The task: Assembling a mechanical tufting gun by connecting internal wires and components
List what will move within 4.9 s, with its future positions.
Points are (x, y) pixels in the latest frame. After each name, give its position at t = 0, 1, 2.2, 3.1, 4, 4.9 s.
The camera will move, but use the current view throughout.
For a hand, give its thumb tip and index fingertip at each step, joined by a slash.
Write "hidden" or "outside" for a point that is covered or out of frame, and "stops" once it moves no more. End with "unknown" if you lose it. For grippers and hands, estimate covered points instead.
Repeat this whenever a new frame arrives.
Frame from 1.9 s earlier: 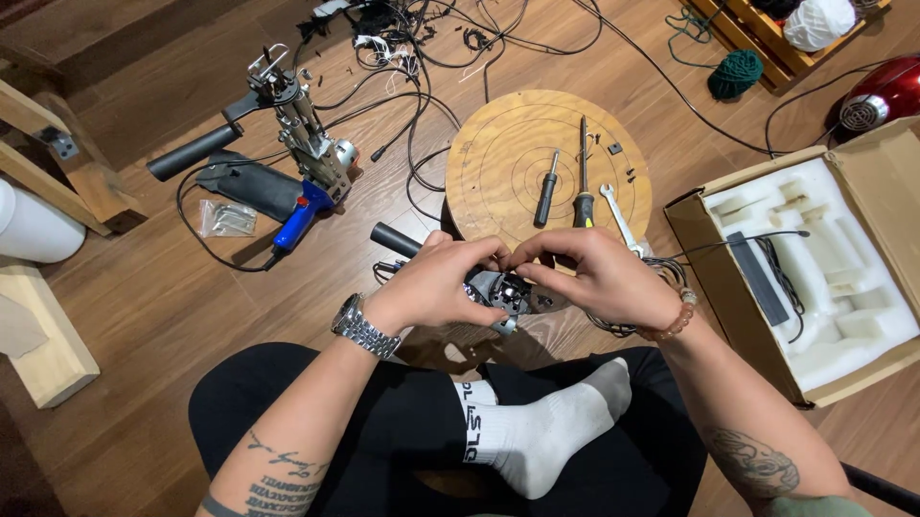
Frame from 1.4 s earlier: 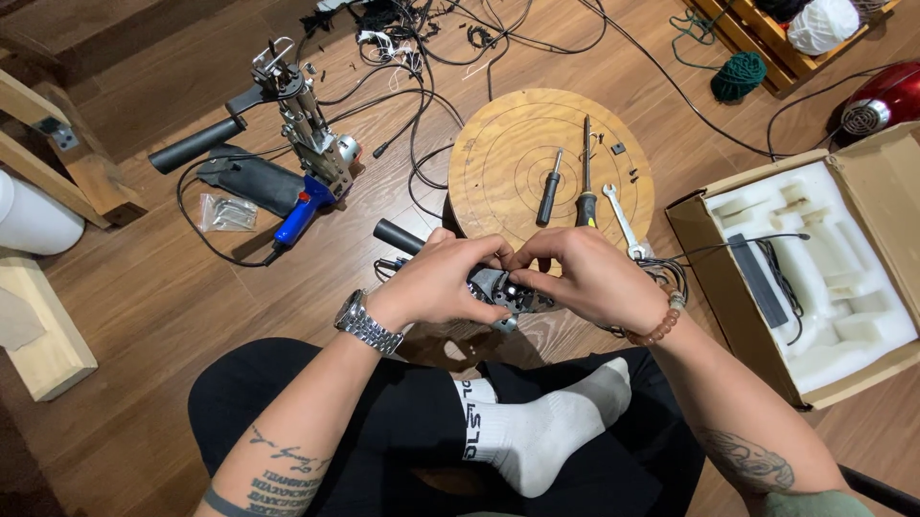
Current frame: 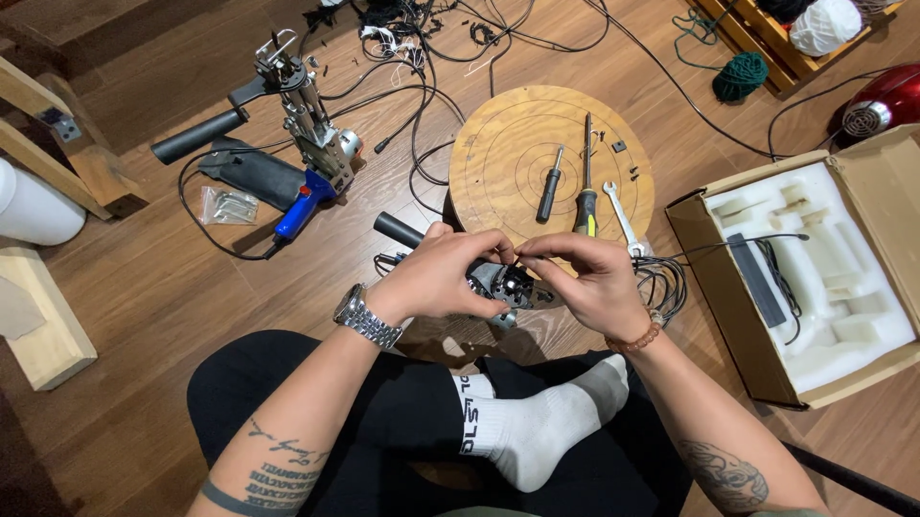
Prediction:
left hand: (507, 316)/(510, 267) (510, 272)/(514, 264) (489, 288)/(505, 263) (493, 294)/(503, 264) (498, 295)/(508, 267) (509, 303)/(518, 259)
right hand: (527, 260)/(523, 248) (532, 287)/(510, 272) (524, 271)/(496, 268) (520, 265)/(500, 269) (520, 270)/(498, 256) (520, 275)/(507, 266)

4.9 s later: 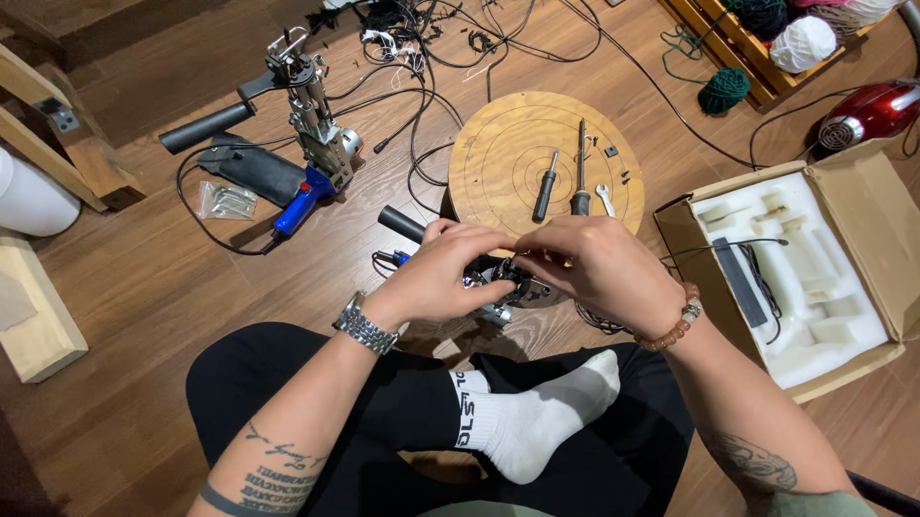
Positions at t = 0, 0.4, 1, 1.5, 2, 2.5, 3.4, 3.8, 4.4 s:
left hand: (512, 290)/(520, 249) (511, 263)/(518, 256) (511, 267)/(519, 251) (512, 257)/(521, 251) (515, 263)/(516, 254) (508, 259)/(521, 249) (509, 260)/(521, 254) (513, 261)/(517, 253) (514, 266)/(518, 250)

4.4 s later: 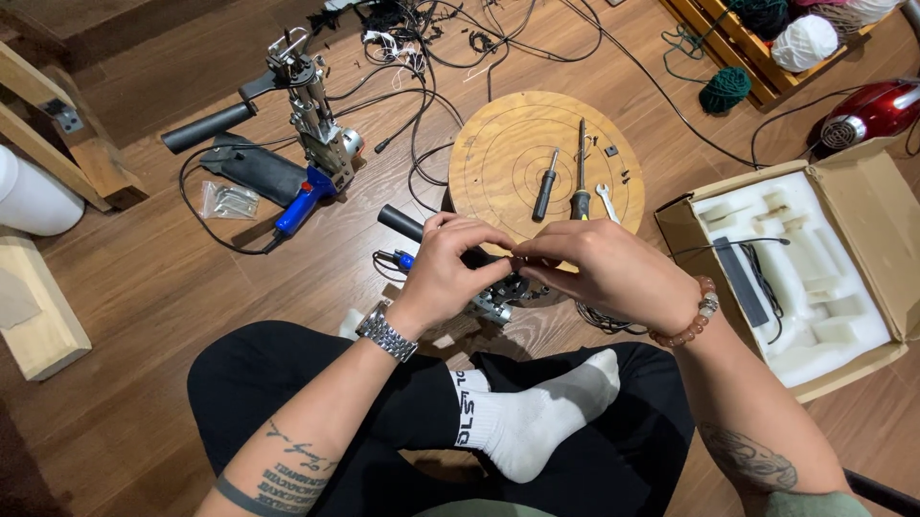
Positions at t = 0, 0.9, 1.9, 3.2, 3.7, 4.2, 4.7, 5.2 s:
left hand: (511, 265)/(516, 249) (512, 260)/(520, 255) (513, 266)/(515, 261) (505, 268)/(514, 250) (518, 291)/(523, 254) (514, 309)/(520, 257) stops
right hand: (526, 271)/(514, 262) (531, 258)/(515, 239) (542, 266)/(526, 266) (539, 263)/(517, 262) (582, 214)/(587, 201) (630, 194)/(640, 183) (624, 197)/(630, 192) (546, 303)/(541, 281)

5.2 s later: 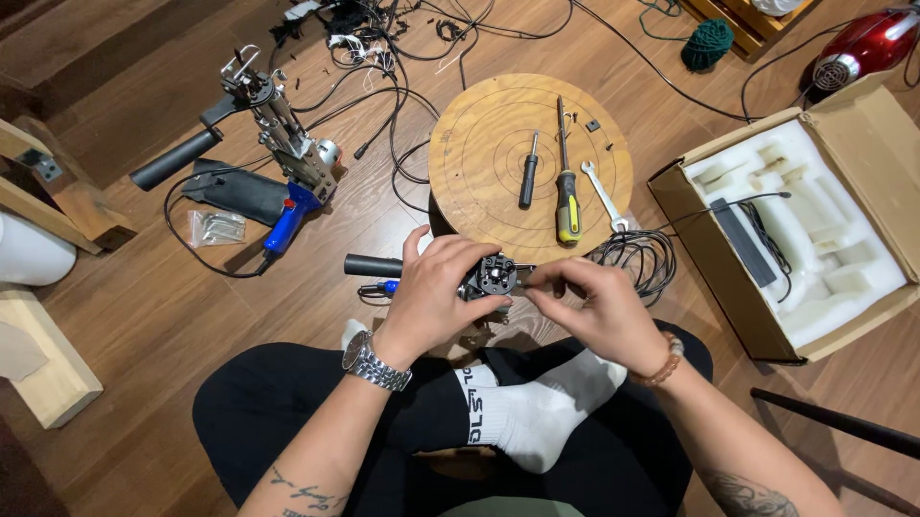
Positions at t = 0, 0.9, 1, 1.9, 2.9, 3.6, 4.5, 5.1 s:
left hand: (502, 305)/(498, 250) (499, 309)/(489, 238) (501, 310)/(488, 240) (506, 291)/(502, 288) (501, 299)/(497, 288) (504, 302)/(502, 289) (500, 298)/(501, 290) (507, 299)/(510, 288)
right hand: (533, 297)/(526, 275) (511, 297)/(503, 286) (533, 297)/(517, 280) (539, 283)/(537, 274) (521, 285)/(511, 280) (524, 282)/(511, 280) (524, 280)/(515, 272) (516, 290)/(508, 284)

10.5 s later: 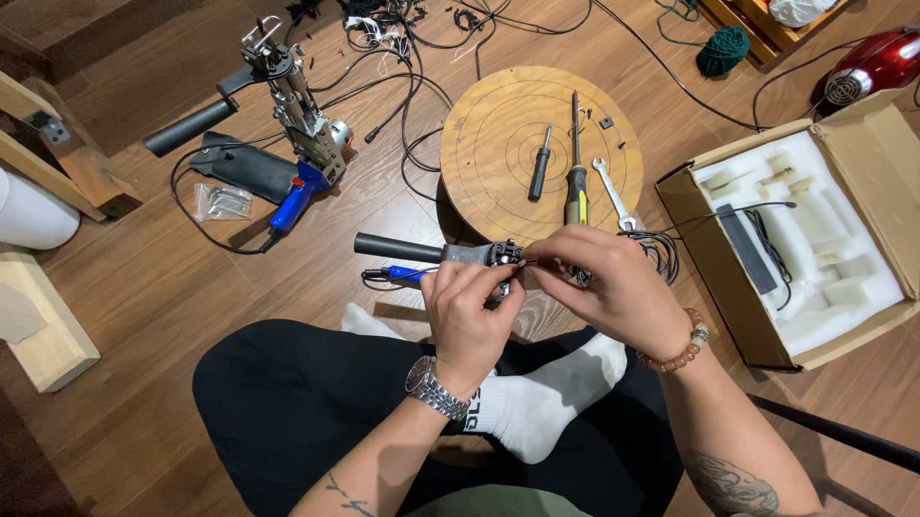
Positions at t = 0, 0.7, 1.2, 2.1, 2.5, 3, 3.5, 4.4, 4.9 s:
small hex key: hidden hidden (528, 262) (524, 267) (530, 289) (525, 277) (522, 273) (522, 286) (524, 295)
left hand: (513, 284)/(516, 274) (512, 283)/(514, 274) (514, 280)/(514, 275) (515, 279)/(515, 275) (529, 303)/(528, 302) (519, 290)/(508, 279) stops
right hand: (537, 272)/(522, 256) (531, 271)/(531, 265) (536, 268)/(530, 251) (532, 274)/(523, 242) (539, 297)/(534, 284) (542, 286)/(531, 275) (543, 280)/(533, 277) (523, 305)/(527, 284) (519, 296)/(523, 265)

